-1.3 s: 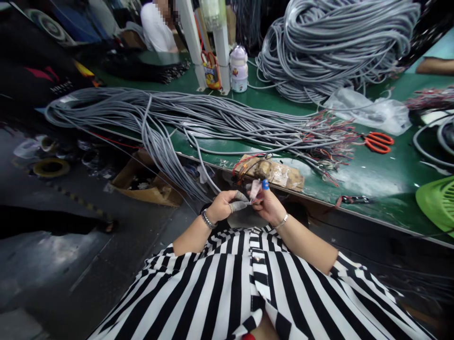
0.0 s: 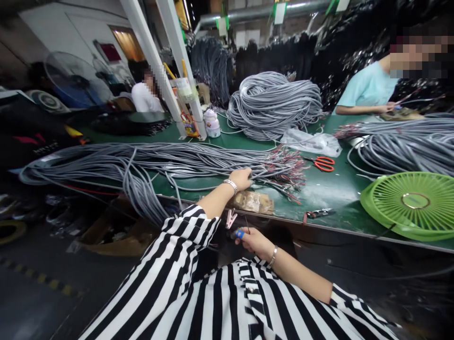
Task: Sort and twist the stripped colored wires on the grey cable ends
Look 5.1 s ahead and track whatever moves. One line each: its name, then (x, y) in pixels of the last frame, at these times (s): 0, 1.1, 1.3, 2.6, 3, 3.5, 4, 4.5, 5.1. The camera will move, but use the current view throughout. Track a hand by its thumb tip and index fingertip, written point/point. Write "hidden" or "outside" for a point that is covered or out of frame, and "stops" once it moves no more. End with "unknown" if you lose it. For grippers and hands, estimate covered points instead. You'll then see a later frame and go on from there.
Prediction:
grey cable with stripped end: (250, 177) (183, 251) (185, 251) (187, 249) (182, 250) (180, 253) (184, 249) (189, 248) (187, 247)
left hand: (253, 181)/(251, 178) (217, 255)/(216, 258) (218, 254)/(216, 256) (219, 247)/(222, 244) (213, 248)/(216, 250) (211, 260)/(211, 264) (215, 270)/(222, 264) (219, 266)/(225, 264) (214, 262)/(217, 267)
right hand: (234, 232)/(236, 238) (230, 232)/(236, 238) (231, 235)/(237, 238) (230, 253)/(235, 247) (227, 248)/(227, 233) (211, 262)/(213, 259) (232, 232)/(237, 244) (226, 244)/(238, 252) (225, 258)/(224, 262)

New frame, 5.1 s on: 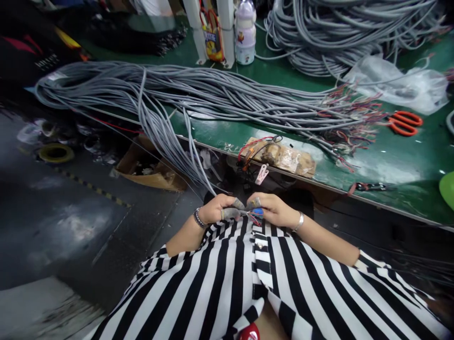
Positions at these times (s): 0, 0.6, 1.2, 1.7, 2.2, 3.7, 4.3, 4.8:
grey cable with stripped end: hidden hidden hidden hidden hidden hidden (235, 112) (233, 100)
left hand: (241, 213)/(242, 216) (242, 200)/(247, 198) (253, 187)/(254, 187) (254, 189)/(255, 191) (242, 202)/(245, 202) (243, 202)/(245, 198) (241, 117)/(242, 109) (249, 103)/(248, 98)
right hand: (254, 213)/(250, 214) (272, 170)/(266, 186) (271, 162)/(259, 177) (273, 163)/(261, 177) (275, 168)/(265, 181) (275, 173)/(266, 184) (267, 185)/(260, 195) (258, 193)/(255, 199)

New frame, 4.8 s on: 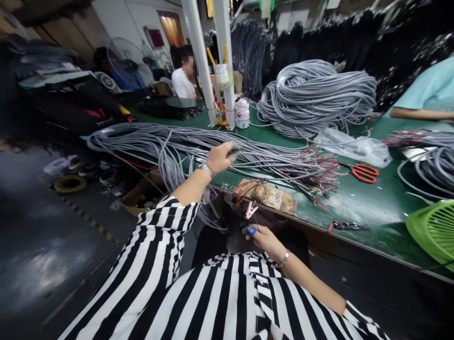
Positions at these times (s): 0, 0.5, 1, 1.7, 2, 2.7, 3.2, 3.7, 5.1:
grey cable with stripped end: (231, 155) (218, 228) (194, 244) (195, 242) (197, 231) (198, 226) (205, 220) (207, 226) (209, 218)
left hand: (241, 157)/(241, 154) (262, 248)/(265, 247) (223, 242)/(226, 253) (228, 236)/(227, 241) (216, 229)/(218, 237) (216, 238)/(220, 241) (237, 221)/(237, 219) (241, 238)/(241, 238) (243, 221)/(243, 220)
right hand: (248, 228)/(247, 234) (245, 234)/(247, 237) (236, 235)/(233, 224) (231, 230)/(235, 235) (232, 225)/(229, 227) (245, 230)/(251, 237) (258, 208)/(250, 223) (243, 232)/(251, 239) (256, 201)/(250, 210)

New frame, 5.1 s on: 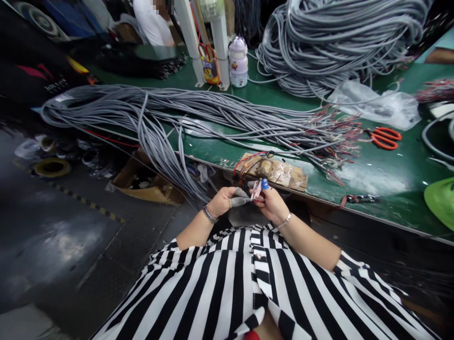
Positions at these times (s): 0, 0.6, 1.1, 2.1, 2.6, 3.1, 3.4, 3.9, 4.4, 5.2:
grey cable with stripped end: hidden hidden hidden (260, 149) (198, 219) (196, 225) (197, 222) (204, 208) (209, 198) (211, 202)
left hand: (248, 202)/(247, 200) (245, 212)/(245, 210) (236, 212)/(237, 207) (267, 155)/(264, 149) (235, 213)/(240, 218) (225, 228)/(220, 237) (234, 221)/(231, 224) (236, 225)/(240, 224) (249, 203)/(251, 200) (252, 206)/(253, 204)
right hand: (262, 179)/(254, 189) (270, 182)/(258, 194) (266, 185)/(259, 196) (258, 199)/(259, 204) (252, 206)/(252, 210) (238, 216)/(231, 208) (239, 218)/(235, 218) (263, 208)/(262, 209) (265, 185)/(259, 197) (260, 179)/(253, 191)

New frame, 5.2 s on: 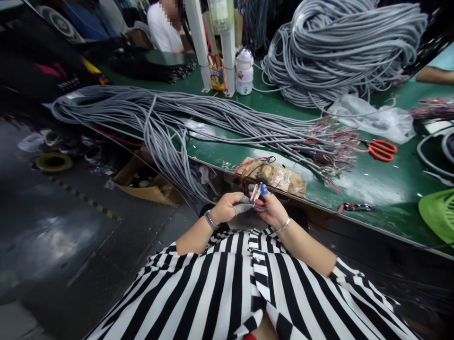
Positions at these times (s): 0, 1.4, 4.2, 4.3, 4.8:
left hand: (252, 208)/(252, 207) (240, 218)/(241, 218) (235, 225)/(232, 227) (236, 223)/(235, 221) (235, 223)/(231, 224)
right hand: (261, 183)/(253, 194) (265, 187)/(256, 198) (249, 216)/(251, 221) (250, 213)/(250, 221) (241, 224)/(233, 206)

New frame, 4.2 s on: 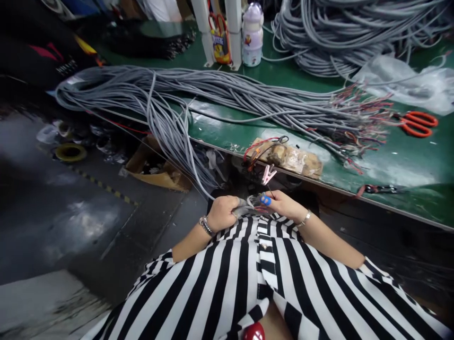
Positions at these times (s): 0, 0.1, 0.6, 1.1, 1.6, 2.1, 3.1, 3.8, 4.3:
grey cable with stripped end: (212, 198) (212, 198) (212, 197) (212, 186) (211, 191) (214, 187) (223, 179) (225, 181) (219, 188)
left hand: (246, 208)/(243, 210) (247, 206)/(246, 204) (245, 206)/(241, 206) (229, 193)/(231, 197) (236, 197)/(235, 202) (244, 210)/(246, 209) (259, 187)/(259, 187) (261, 192)/(260, 192) (249, 202)/(250, 202)
right hand: (261, 199)/(262, 204) (262, 196)/(261, 203) (252, 206)/(244, 189) (258, 198)/(254, 200) (243, 202)/(238, 190) (253, 192)/(264, 200) (279, 161)/(265, 175) (280, 164)/(267, 178) (281, 167)/(268, 179)

